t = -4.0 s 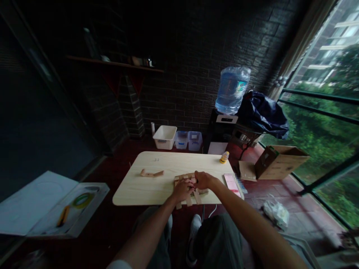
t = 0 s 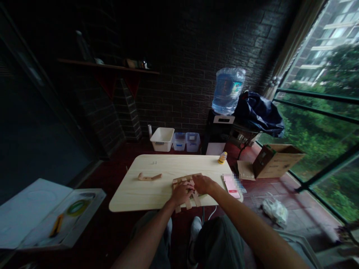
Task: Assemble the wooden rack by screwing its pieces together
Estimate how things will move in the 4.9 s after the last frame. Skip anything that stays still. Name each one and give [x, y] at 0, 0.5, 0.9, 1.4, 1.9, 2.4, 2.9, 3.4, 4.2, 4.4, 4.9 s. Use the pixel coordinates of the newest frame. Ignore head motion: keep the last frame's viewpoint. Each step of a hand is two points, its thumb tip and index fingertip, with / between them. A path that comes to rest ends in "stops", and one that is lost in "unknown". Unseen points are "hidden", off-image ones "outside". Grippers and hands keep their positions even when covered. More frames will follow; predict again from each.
left hand: [192, 191]/[194, 191] [192, 192]/[194, 188] [185, 193]/[192, 192] [189, 193]/[192, 191] [192, 191]/[192, 191] stops

